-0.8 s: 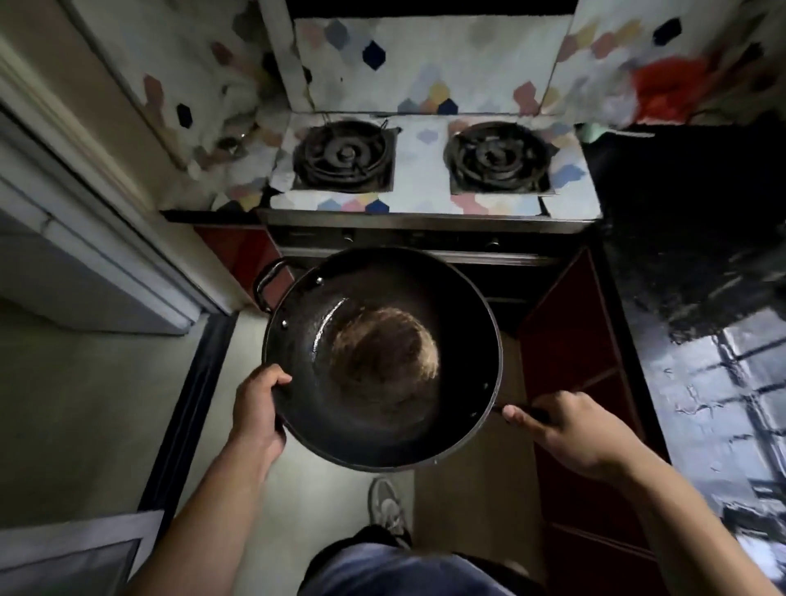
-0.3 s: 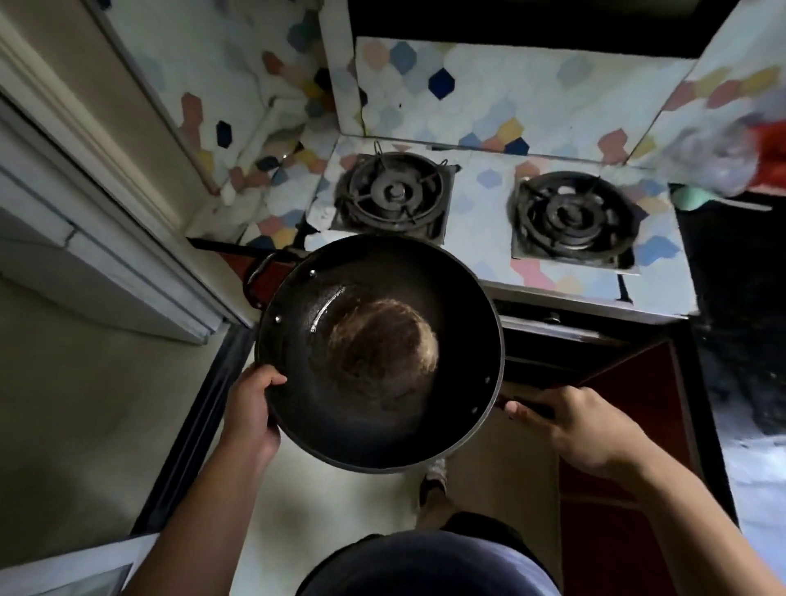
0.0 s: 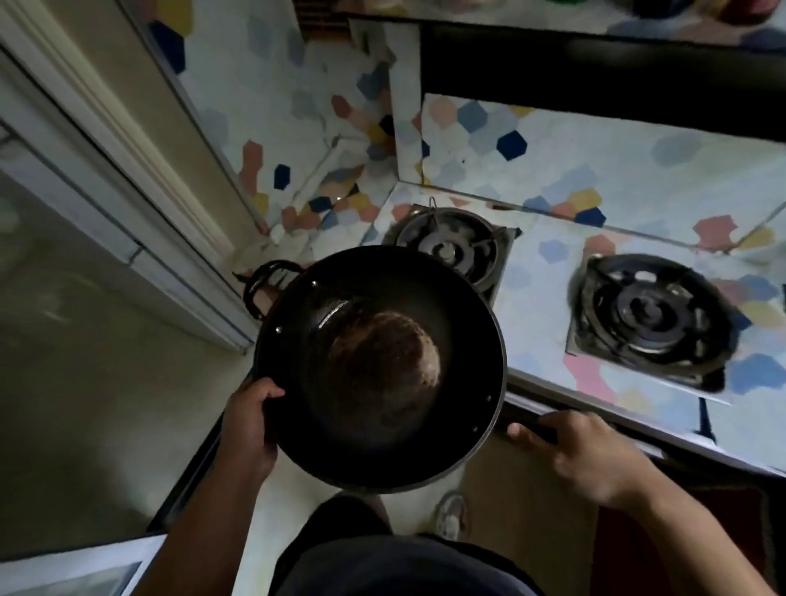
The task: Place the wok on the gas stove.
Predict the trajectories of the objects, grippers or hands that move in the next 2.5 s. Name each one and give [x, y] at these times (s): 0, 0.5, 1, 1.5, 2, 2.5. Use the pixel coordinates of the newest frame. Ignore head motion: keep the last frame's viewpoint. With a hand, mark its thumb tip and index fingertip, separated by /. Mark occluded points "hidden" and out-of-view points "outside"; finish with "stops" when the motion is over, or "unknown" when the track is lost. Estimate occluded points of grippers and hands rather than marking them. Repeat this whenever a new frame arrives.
black wok with long handle: [379, 367] [354, 249] [338, 179] [343, 182] [348, 187] [347, 176]
left hand: [287, 391]/[297, 371] [283, 268]/[290, 260] [287, 163]/[294, 169] [311, 224]/[309, 223] [306, 220]/[309, 219] [307, 217]/[319, 228]
right hand: [514, 424]/[538, 452] [451, 280]/[471, 301] [370, 240]/[381, 251] [356, 243]/[364, 249] [337, 250]/[337, 256] [327, 235]/[320, 256]

